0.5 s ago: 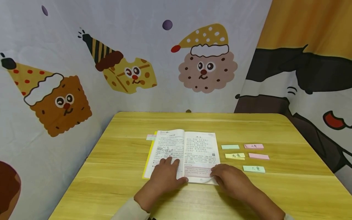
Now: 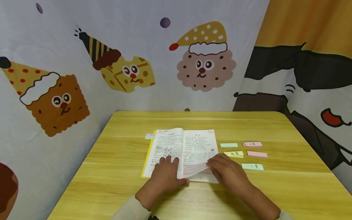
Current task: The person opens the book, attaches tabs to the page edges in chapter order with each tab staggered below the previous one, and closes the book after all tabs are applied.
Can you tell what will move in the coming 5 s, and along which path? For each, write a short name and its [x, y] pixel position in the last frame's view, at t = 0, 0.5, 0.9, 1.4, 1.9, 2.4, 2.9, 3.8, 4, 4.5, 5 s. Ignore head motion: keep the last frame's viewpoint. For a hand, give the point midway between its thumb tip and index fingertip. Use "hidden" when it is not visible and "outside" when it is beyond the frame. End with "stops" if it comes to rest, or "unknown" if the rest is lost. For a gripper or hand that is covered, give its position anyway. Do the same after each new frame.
left hand: [184, 173] [184, 173] [183, 168] [177, 160] [171, 157] [170, 153] [175, 160] [185, 169] [186, 171] [186, 173] [183, 168]
right hand: [210, 168] [201, 164] [196, 161] [204, 173] [206, 179] [206, 178] [206, 177] [208, 172] [206, 170] [203, 170] [203, 162]

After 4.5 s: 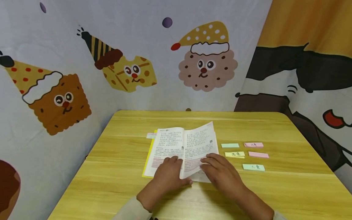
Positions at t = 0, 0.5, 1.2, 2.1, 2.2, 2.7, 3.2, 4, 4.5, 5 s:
left hand: [187, 174] [184, 168] [175, 152] [182, 165] [181, 166] [179, 167] [185, 169] [188, 173] [185, 164] [176, 151]
right hand: [204, 170] [204, 163] [208, 178] [208, 178] [208, 178] [209, 178] [211, 178] [207, 168] [206, 164] [210, 178]

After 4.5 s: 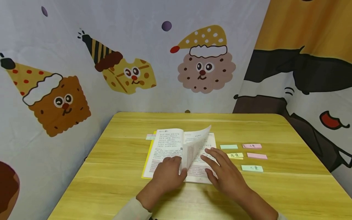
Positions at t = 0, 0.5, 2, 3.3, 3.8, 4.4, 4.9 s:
left hand: [184, 165] [175, 152] [185, 170] [182, 165] [176, 152] [180, 162] [181, 170]
right hand: [204, 165] [208, 179] [210, 180] [208, 165] [212, 178] [214, 179] [214, 180]

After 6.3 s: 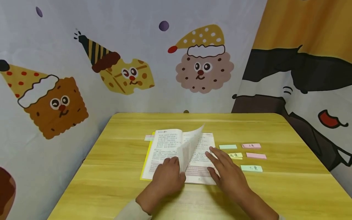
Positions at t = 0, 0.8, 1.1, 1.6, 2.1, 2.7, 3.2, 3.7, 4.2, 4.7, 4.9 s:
green sticky tab with handwriting: [251, 168] [251, 168] [251, 168] [251, 168] [251, 168] [247, 167] [244, 167] [245, 167] [245, 166] [243, 160] [236, 155]
left hand: [182, 168] [171, 153] [172, 155] [178, 168] [184, 171] stops
right hand: [207, 162] [208, 180] [208, 180] [208, 180] [212, 181] [236, 167] [246, 165] [247, 167] [247, 167] [242, 160] [235, 156]

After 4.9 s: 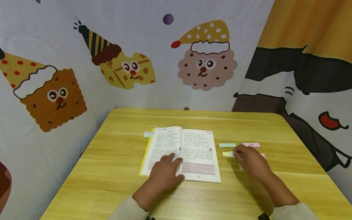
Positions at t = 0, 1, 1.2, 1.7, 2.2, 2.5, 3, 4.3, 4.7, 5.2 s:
green sticky tab with handwriting: [236, 154] [220, 144] [218, 143] [217, 142] [216, 142] [216, 142] hidden [217, 143] [219, 142] [220, 136]
right hand: [235, 155] [218, 144] [216, 143] [213, 142] [213, 142] [213, 143] [211, 147] [213, 178] [213, 170] [213, 162]

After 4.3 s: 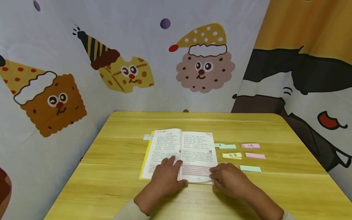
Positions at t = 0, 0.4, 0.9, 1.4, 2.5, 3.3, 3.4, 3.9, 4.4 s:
green sticky tab with handwriting: [217, 145] [218, 143] [219, 137] [193, 120] [150, 141] stops
left hand: [185, 173] [186, 174] [184, 169] [177, 154] [174, 166] [178, 167] [178, 167] [182, 171] [184, 173]
right hand: [213, 180] [213, 172] [212, 164] [214, 178] [215, 179] [215, 179] [215, 179] [214, 175] [207, 168]

